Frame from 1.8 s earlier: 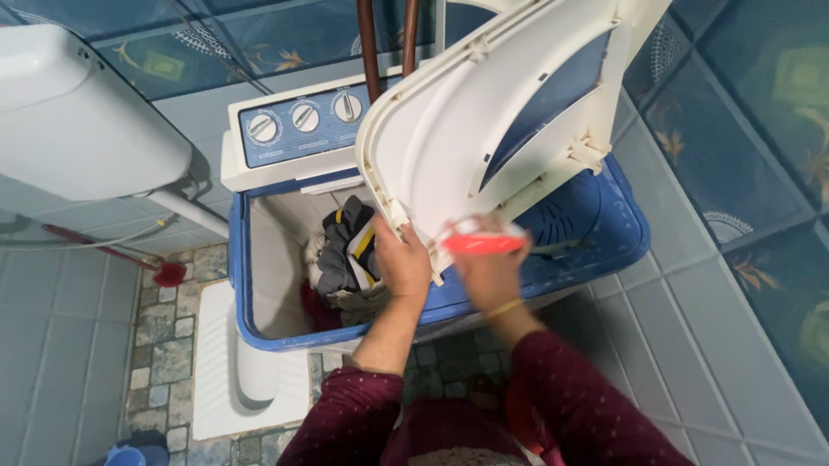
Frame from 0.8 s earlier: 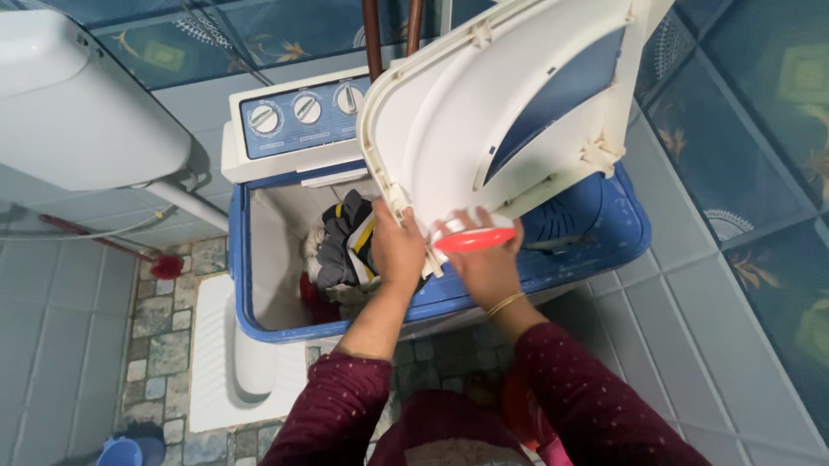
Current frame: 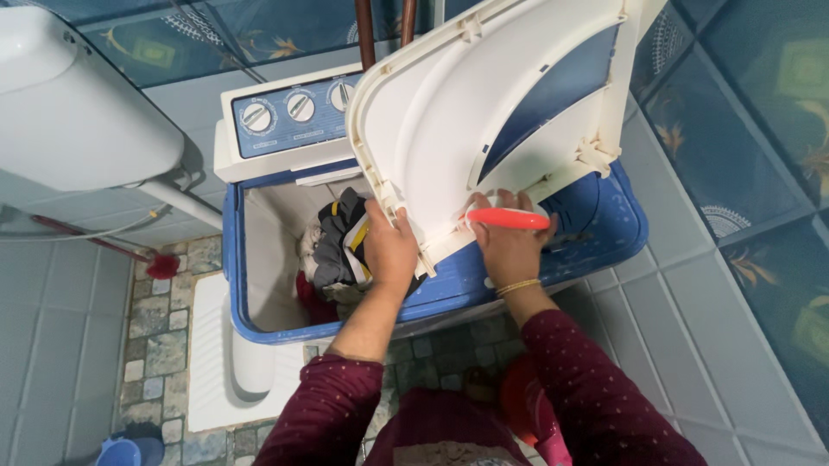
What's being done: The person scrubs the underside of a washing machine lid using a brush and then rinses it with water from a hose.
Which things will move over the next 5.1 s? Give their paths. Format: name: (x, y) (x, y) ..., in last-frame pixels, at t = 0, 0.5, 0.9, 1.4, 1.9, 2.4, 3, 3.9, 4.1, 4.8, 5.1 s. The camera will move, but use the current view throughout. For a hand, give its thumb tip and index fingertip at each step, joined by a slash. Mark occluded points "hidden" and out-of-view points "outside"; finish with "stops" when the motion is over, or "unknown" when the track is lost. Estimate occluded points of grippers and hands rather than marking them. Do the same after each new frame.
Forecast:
white washing machine lid with blue window: (492, 114) (497, 114) (486, 116) (491, 116) (494, 118) (486, 115) (490, 113) (479, 110) (483, 104) (479, 94) (485, 95)
red and white scrub brush: (508, 217) (469, 226) (460, 227) (462, 225) (482, 221) (508, 219) (535, 206) (598, 162) (547, 185) (576, 146) (532, 178)
left hand: (402, 211)/(385, 205) (405, 212)/(388, 204) (402, 211)/(384, 205) (402, 212)/(386, 204) (398, 212)/(382, 204) (398, 215)/(379, 203) (402, 215)/(378, 208) (398, 214)/(366, 207) (399, 208)/(363, 203) (398, 198)/(371, 191) (399, 199)/(370, 194)
right hand: (472, 220)/(478, 197) (436, 242)/(434, 217) (426, 247)/(422, 223) (432, 244)/(427, 224) (448, 239)/(447, 221) (479, 227)/(486, 210) (503, 222)/(504, 191) (555, 181)/(558, 147) (517, 203)/(521, 169) (538, 171)/(545, 137) (520, 211)/(506, 185)

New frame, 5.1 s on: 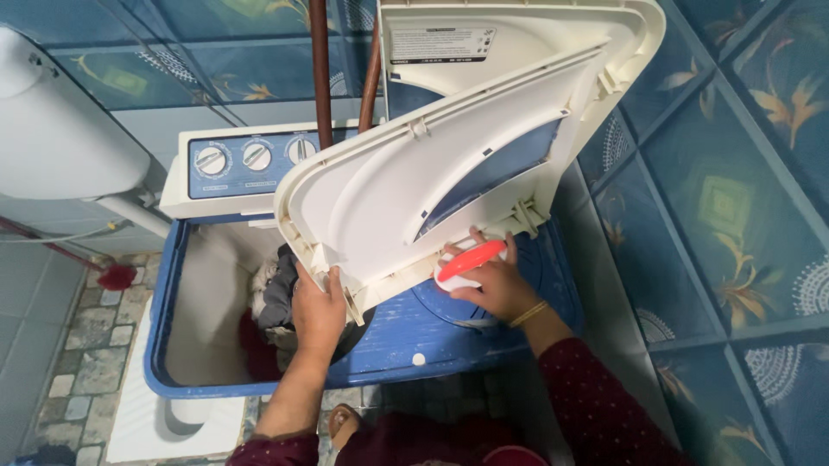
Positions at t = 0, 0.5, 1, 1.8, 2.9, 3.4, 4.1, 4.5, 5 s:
white washing machine lid with blue window: (434, 179) (444, 193) (444, 211) (441, 230) (443, 230) (446, 228) (447, 227) (455, 226) (453, 230)
red and white scrub brush: (470, 263) (519, 241) (523, 259) (516, 305) (434, 326) (452, 322) (445, 315) (515, 300) (512, 278)
left hand: (336, 268)/(309, 259) (344, 279)/(317, 267) (343, 292)/(322, 279) (332, 288)/(318, 273) (329, 288)/(313, 269) (333, 286)/(316, 268) stops
right hand: (455, 294)/(445, 266) (490, 246)/(509, 255) (493, 270)/(520, 234) (505, 311)/(523, 290) (415, 335)/(444, 318) (433, 326)/(461, 314) (429, 316)/(459, 307) (500, 308)/(526, 290) (496, 284)/(520, 280)

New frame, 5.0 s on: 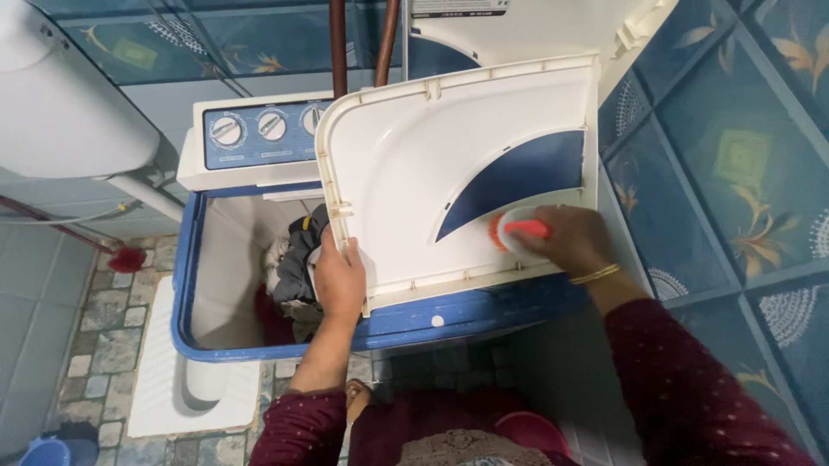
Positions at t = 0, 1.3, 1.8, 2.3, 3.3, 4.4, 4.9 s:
red and white scrub brush: (523, 229) (463, 266) (501, 254) (528, 250) (518, 246) (468, 263) (468, 261)
right hand: (507, 235)/(531, 232) (450, 268)/(473, 267) (487, 254)/(501, 261) (514, 247)/(526, 248) (505, 255)/(509, 254) (452, 268)/(483, 269) (454, 267)/(482, 267)

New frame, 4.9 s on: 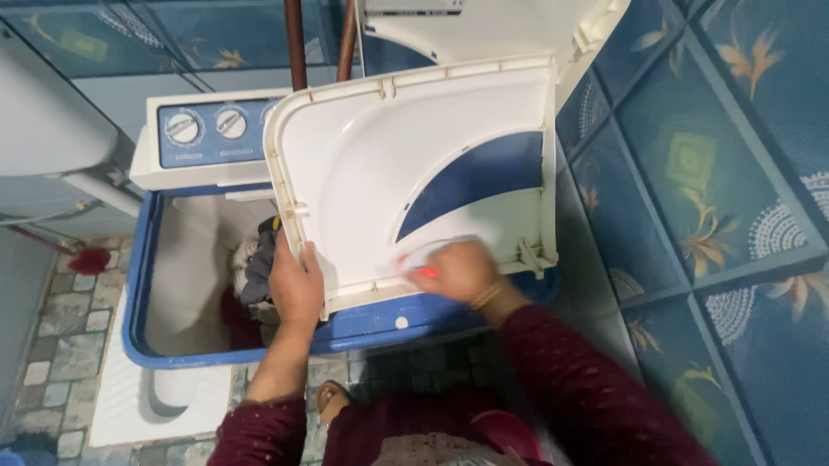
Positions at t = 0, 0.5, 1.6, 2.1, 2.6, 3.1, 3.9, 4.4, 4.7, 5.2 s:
red and white scrub brush: (427, 268) (504, 250) (499, 250) (462, 255) (427, 269) (492, 250) (362, 287) (364, 284) (354, 288) (373, 279)
left hand: (312, 246)/(287, 222) (316, 245)/(291, 221) (317, 245)/(294, 222) (317, 243)/(292, 220) (319, 248)/(295, 222) (322, 249)/(297, 222) (302, 250)/(299, 240) stops
right hand: (414, 273)/(443, 273) (479, 259)/(510, 258) (484, 263)/(504, 257) (448, 265)/(479, 262) (417, 278)/(445, 277) (482, 257)/(505, 257) (347, 285)/(375, 292) (353, 284)/(378, 288) (335, 292)/(366, 295) (359, 285)/(378, 285)

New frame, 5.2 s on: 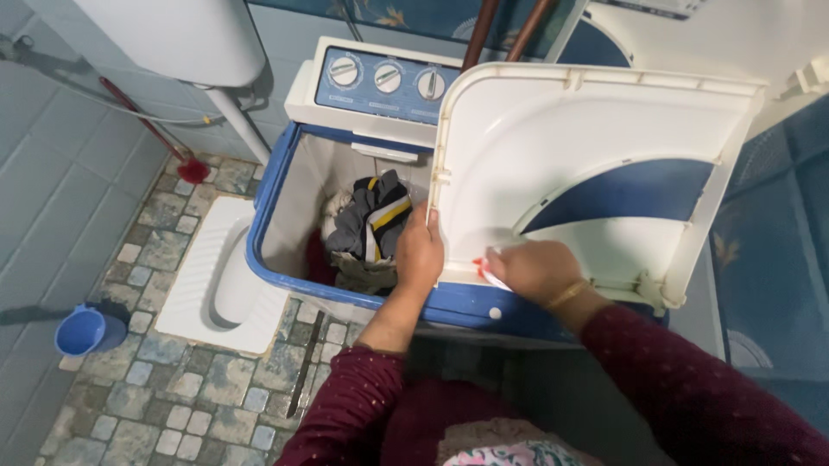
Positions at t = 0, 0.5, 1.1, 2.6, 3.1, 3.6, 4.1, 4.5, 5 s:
red and white scrub brush: (499, 267) (480, 264) (479, 269) (496, 267) (497, 268) (501, 271) (491, 265) (497, 264) (590, 288)
right hand: (487, 268)/(498, 274) (473, 265)/(490, 274) (472, 266)/(494, 278) (491, 257)/(501, 266) (483, 263)/(506, 277) (481, 273)/(507, 277) (469, 267)/(498, 276) (481, 269)/(512, 279) (575, 278)/(572, 285)

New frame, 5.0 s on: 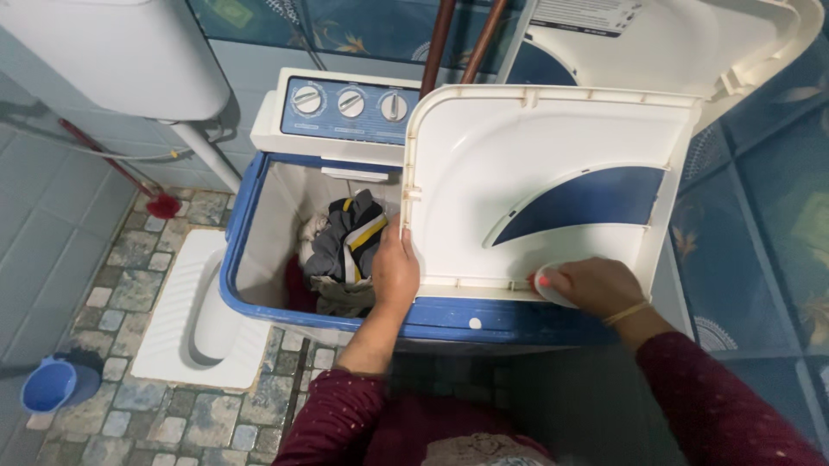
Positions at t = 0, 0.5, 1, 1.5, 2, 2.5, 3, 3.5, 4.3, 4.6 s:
white washing machine lid with blue window: (541, 197) (552, 194) (557, 194) (558, 198) (520, 216) (510, 272) (532, 271) (534, 268) (527, 240) (527, 240)
red and white scrub brush: (554, 283) (483, 272) (610, 245) (586, 200) (588, 268) (580, 277) (531, 257) (484, 244) (482, 215) (481, 215)
dark brown hose: (438, 45) (438, 45) (438, 45) (438, 45) (438, 45) (438, 45) (438, 45) (438, 45) (449, 12) outside
left hand: (405, 228)/(400, 212) (406, 229)/(401, 213) (410, 234)/(401, 217) (410, 232)/(404, 215) (377, 250)/(373, 232) (384, 278)/(387, 272) (411, 276)/(407, 259) (404, 279)/(396, 251) (435, 169)/(426, 172) (408, 175)/(398, 176)
right hand: (539, 275)/(539, 282) (467, 278)/(489, 279) (649, 203)/(630, 231) (592, 182)/(599, 191) (596, 244)/(601, 244) (582, 272)/(590, 261) (530, 248)/(531, 225) (475, 235)/(470, 230) (481, 202)/(483, 201) (477, 201)/(481, 202)

